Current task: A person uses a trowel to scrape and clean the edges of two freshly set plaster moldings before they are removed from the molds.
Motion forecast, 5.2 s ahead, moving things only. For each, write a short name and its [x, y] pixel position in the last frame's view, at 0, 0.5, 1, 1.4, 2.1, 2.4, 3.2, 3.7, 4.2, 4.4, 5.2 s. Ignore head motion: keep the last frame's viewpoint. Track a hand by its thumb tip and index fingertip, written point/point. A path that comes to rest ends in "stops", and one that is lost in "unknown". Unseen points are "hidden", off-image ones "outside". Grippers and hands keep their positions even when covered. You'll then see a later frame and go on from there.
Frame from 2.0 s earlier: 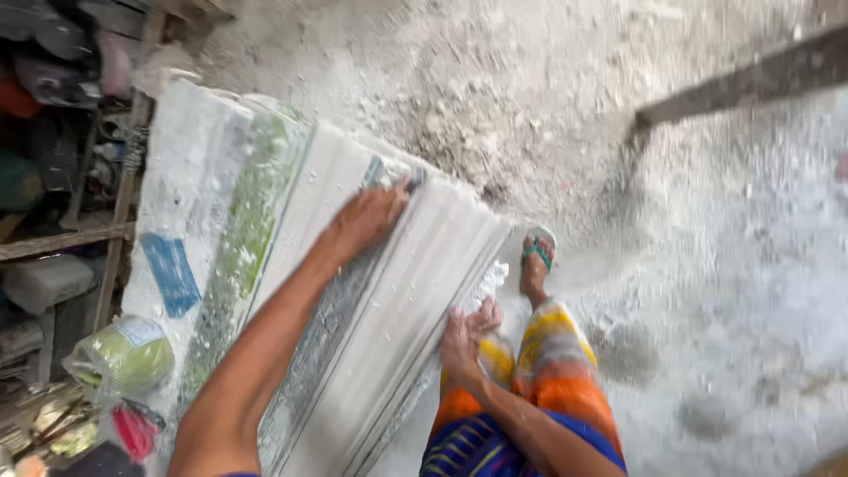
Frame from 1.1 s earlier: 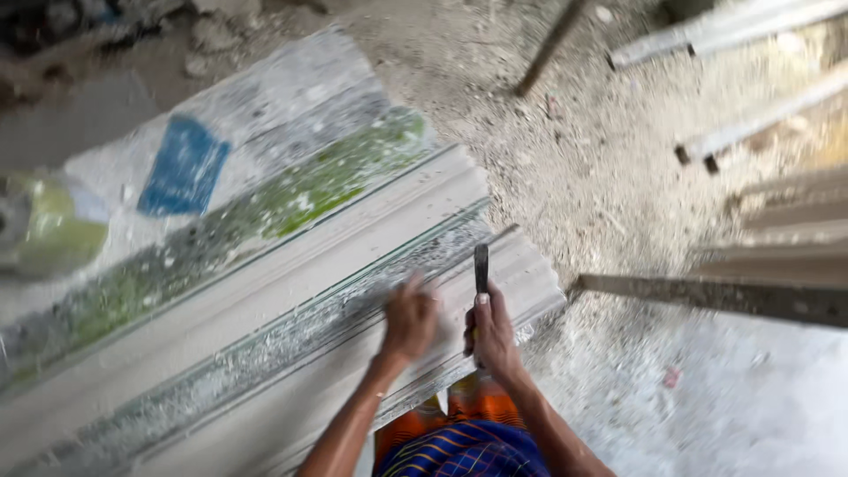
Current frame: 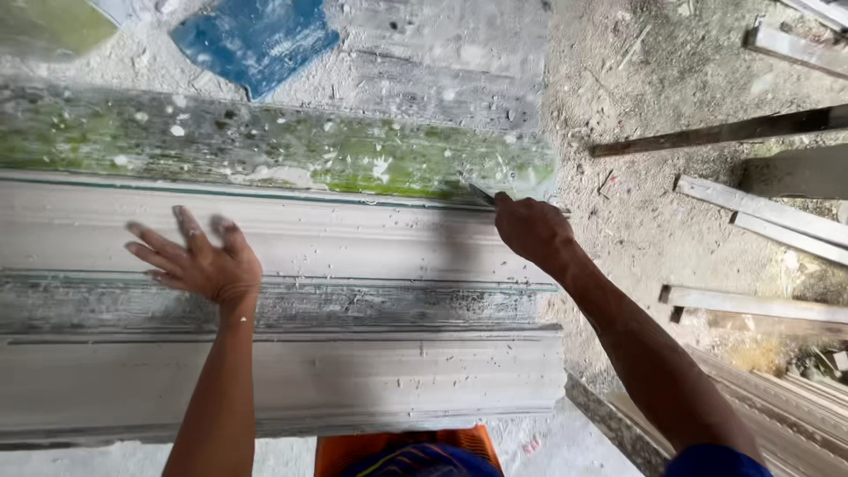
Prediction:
small metal trowel: [494, 201] [568, 202] [219, 181] [438, 198] [477, 193] [535, 188] [474, 191] [360, 162] [349, 187] [293, 176] [436, 200]
left hand: [209, 219]/[182, 206] [216, 226]/[181, 207] [221, 219]/[173, 207] [229, 219]/[172, 208] [218, 212]/[177, 198] [216, 220]/[170, 206] [221, 219]/[168, 207] [217, 222]/[166, 209] [223, 216]/[172, 204] [214, 215]/[177, 203] [207, 221]/[166, 208]
right hand: [506, 211]/[509, 209] [574, 210]/[555, 191] [218, 186]/[224, 183] [443, 208]/[436, 195] [491, 211]/[509, 212] [542, 203]/[549, 197] [480, 207]/[463, 190] [363, 175]/[358, 158] [348, 202]/[353, 193] [297, 192]/[306, 187] [437, 208]/[448, 198]

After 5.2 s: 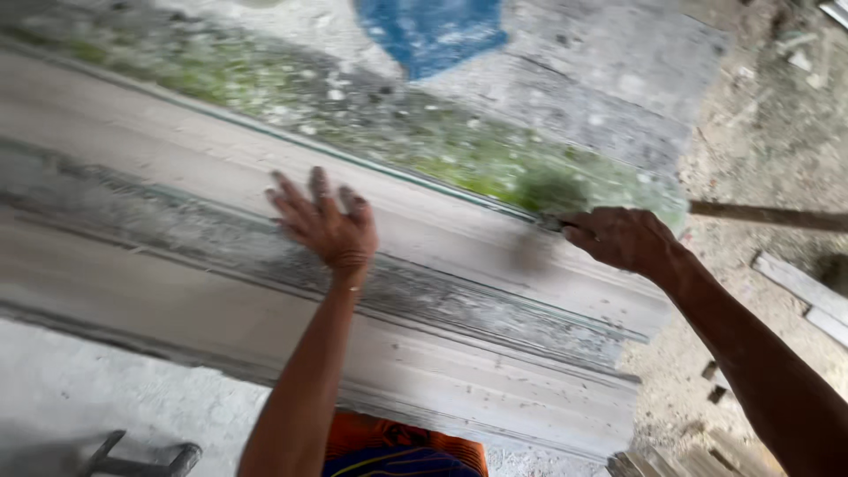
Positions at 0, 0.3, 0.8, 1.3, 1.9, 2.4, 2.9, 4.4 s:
small metal trowel: [562, 224] [312, 130] [143, 88] outside outside outside outside outside
left hand: [348, 190]/[316, 168] [374, 195]/[316, 174] outside outside outside outside outside outside
right hand: [565, 232]/[572, 224] [301, 128]/[324, 136] [113, 86]/[160, 90] outside outside outside outside outside

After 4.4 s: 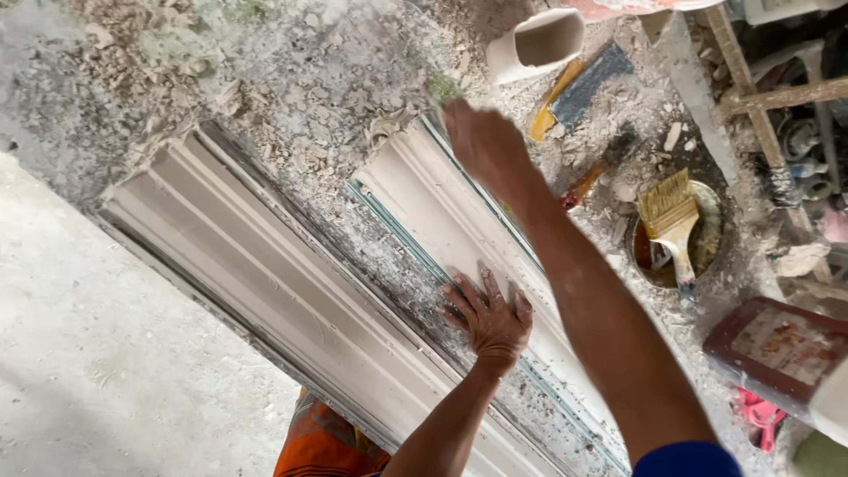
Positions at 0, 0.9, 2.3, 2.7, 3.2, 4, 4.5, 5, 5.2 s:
small metal trowel: [449, 105] [592, 326] [466, 312] [272, 195] [290, 382] [243, 344] [192, 317] [164, 300] [96, 229]
left hand: [520, 294]/[482, 267] [512, 293]/[471, 265] [262, 358]/[257, 352] [77, 331]/[57, 313] [99, 389]/[97, 371] [60, 240]/[44, 196] [63, 232]/[84, 213] [56, 239]/[82, 215] [56, 235]/[79, 214]
right hand: [446, 125]/[448, 122] [597, 358]/[595, 340] [468, 323]/[469, 329] [265, 217]/[284, 204] [286, 400]/[295, 401] [216, 370]/[232, 362] [170, 326]/[186, 344] [146, 313]/[179, 312] [90, 251]/[123, 259]

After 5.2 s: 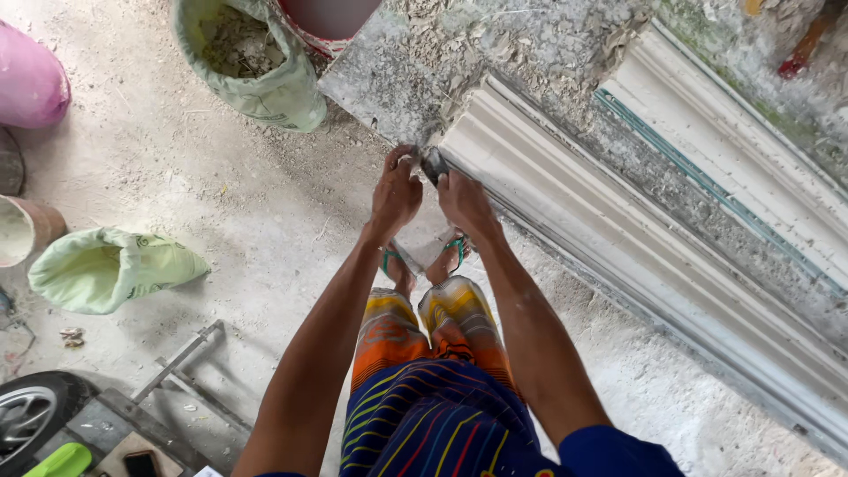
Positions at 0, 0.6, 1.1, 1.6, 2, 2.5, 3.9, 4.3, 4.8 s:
small metal trowel: [437, 170] [501, 212] [447, 178] [564, 276] [592, 292] [588, 283] [460, 242] [552, 260] [658, 327]
left hand: [416, 178]/[420, 163] [410, 179]/[418, 166] [409, 177]/[418, 166] [365, 270]/[361, 263] [343, 280]/[338, 272] [374, 246]/[364, 234] [531, 187]/[568, 163] [511, 196]/[548, 179] [517, 199]/[553, 181]
right hand: [445, 182]/[448, 193] [502, 236]/[507, 239] [448, 198]/[453, 200] [561, 291]/[561, 266] [591, 297]/[587, 301] [586, 284]/[576, 296] [453, 253]/[455, 249] [550, 248]/[538, 246] [643, 319]/[631, 314]

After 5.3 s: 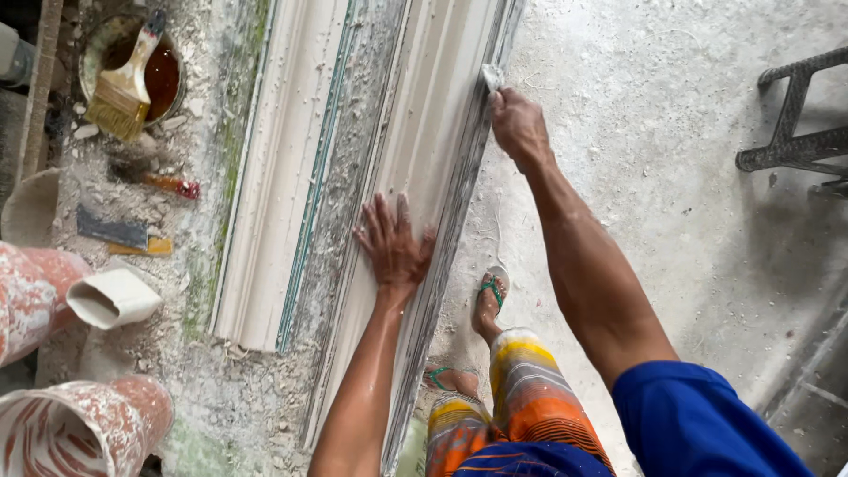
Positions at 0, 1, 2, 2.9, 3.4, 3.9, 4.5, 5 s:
small metal trowel: [496, 87] outside outside outside outside outside outside outside
left hand: [429, 227]/[398, 193] [426, 238]/[400, 203] outside outside outside outside outside outside
right hand: [487, 109]/[487, 120] outside outside outside outside outside outside outside

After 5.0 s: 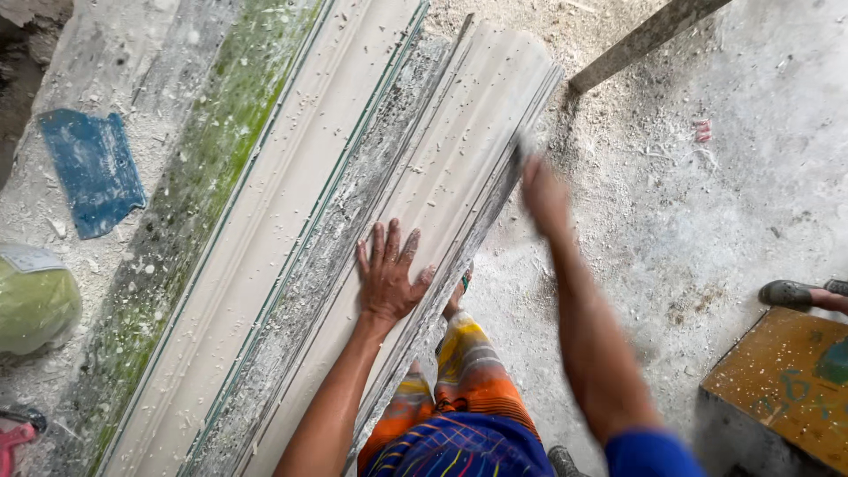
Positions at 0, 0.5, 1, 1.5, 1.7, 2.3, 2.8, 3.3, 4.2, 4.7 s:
small metal trowel: [527, 154] [566, 81] [631, 55] [552, 134] [587, 121] [464, 57] outside [402, 71] outside outside
left hand: [430, 271]/[417, 231] [430, 265]/[420, 232] [429, 266]/[420, 233] [414, 282]/[392, 248] [370, 320]/[331, 299] [361, 325]/[324, 306] [353, 319]/[318, 308] [340, 309]/[303, 313] [340, 314]/[311, 322] [336, 315]/[307, 322]
right hand: [520, 171]/[520, 185] [567, 91]/[559, 108] [610, 72]/[605, 82] [545, 125]/[539, 139] [576, 115]/[584, 100] [468, 65]/[455, 54] outside [417, 76]/[398, 64] outside outside

